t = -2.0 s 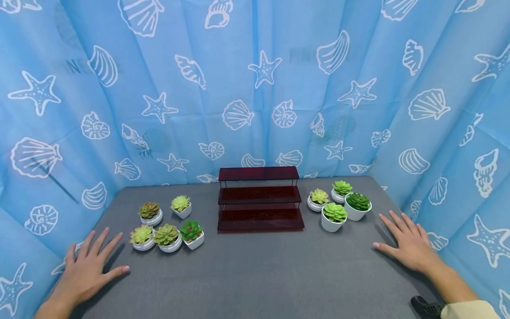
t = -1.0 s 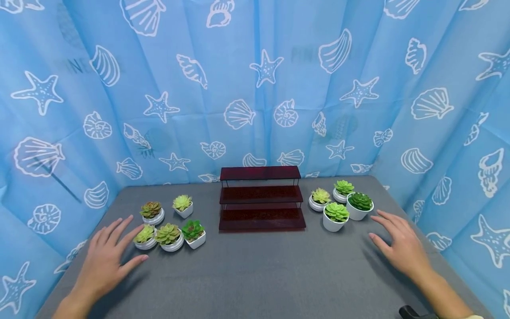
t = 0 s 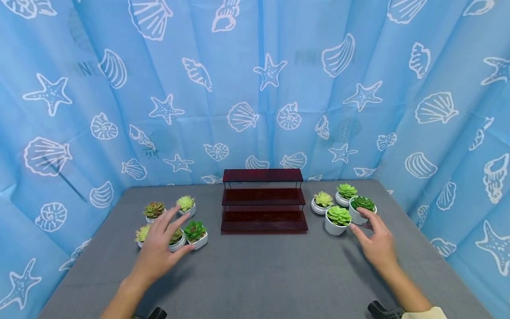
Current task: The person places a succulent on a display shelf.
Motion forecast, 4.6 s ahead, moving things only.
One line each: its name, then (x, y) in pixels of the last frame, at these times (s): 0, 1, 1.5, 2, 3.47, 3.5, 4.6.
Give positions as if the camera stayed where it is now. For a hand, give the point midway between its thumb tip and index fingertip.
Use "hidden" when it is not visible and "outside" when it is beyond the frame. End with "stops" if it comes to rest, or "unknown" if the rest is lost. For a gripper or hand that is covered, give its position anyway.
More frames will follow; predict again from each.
light green succulent in tall white pot: (338, 221) (337, 219) (335, 221) (328, 223) (300, 169) (299, 169) (293, 165)
left hand: (197, 230) (242, 222) (239, 212) stops
right hand: (359, 216) (344, 216) (340, 218) (333, 221) (306, 166) (306, 165) (302, 161)

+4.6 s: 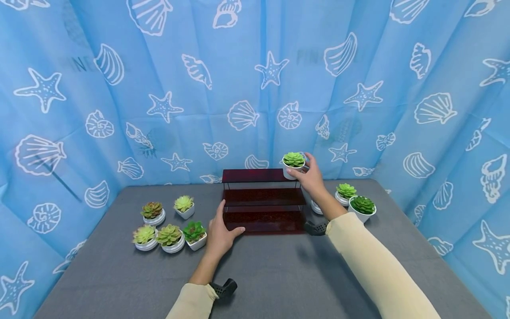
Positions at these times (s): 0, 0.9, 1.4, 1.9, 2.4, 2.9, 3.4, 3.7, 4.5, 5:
pale yellow-green succulent in squat white pot: (318, 204) (318, 204) (318, 204) (318, 204) (321, 203) (320, 204) (319, 194) (312, 192) (299, 190) (296, 190)
right hand: (303, 160) (323, 182) (327, 191) (328, 194) (328, 199) (326, 201) (326, 191) (318, 188) (304, 190) (302, 190)

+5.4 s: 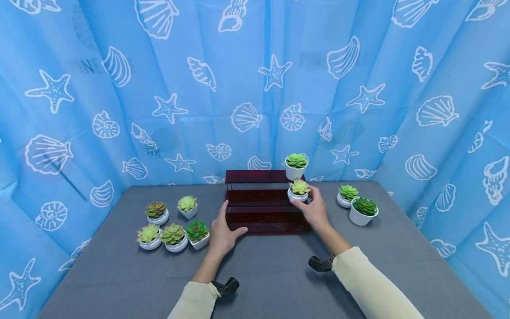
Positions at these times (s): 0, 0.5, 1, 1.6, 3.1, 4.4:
dark green succulent in tall white pot: (363, 211) (363, 211) (363, 211) (363, 211) (363, 210) (344, 224)
right hand: (304, 192) (310, 196) (315, 195) (342, 190) (372, 201) (351, 217)

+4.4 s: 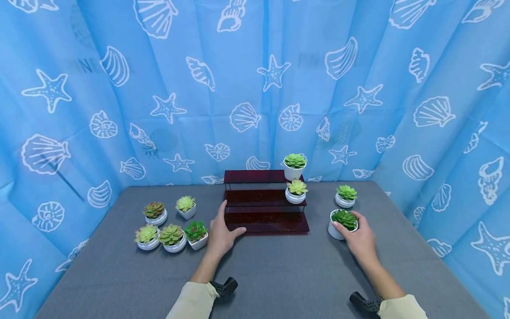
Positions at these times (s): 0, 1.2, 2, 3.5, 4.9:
dark green succulent in tall white pot: (343, 224) (308, 219) (296, 217) stops
right hand: (349, 217) (313, 213) (302, 213) (304, 211) (353, 190)

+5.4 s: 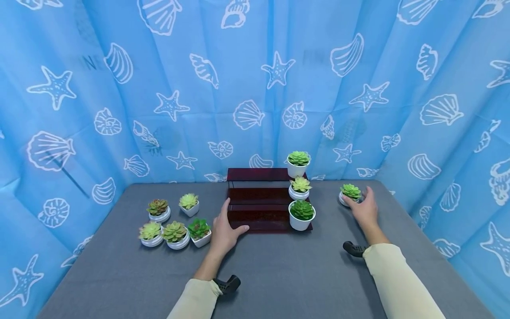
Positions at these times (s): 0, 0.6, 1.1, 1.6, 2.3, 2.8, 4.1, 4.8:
bright green succulent in squat white pot: (350, 194) (350, 195) (349, 201) (349, 210) (348, 224) (334, 241) (271, 225) (269, 213)
right hand: (363, 191) (356, 196) (356, 202) (356, 211) (353, 225) (336, 241) (274, 225) (274, 213)

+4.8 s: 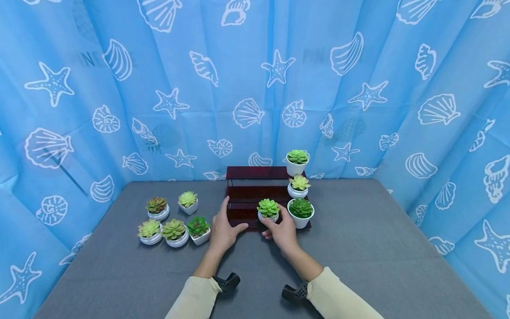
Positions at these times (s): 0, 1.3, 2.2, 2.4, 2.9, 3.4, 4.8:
right hand: (273, 211) (281, 244) (318, 218) (316, 214) (309, 212) stops

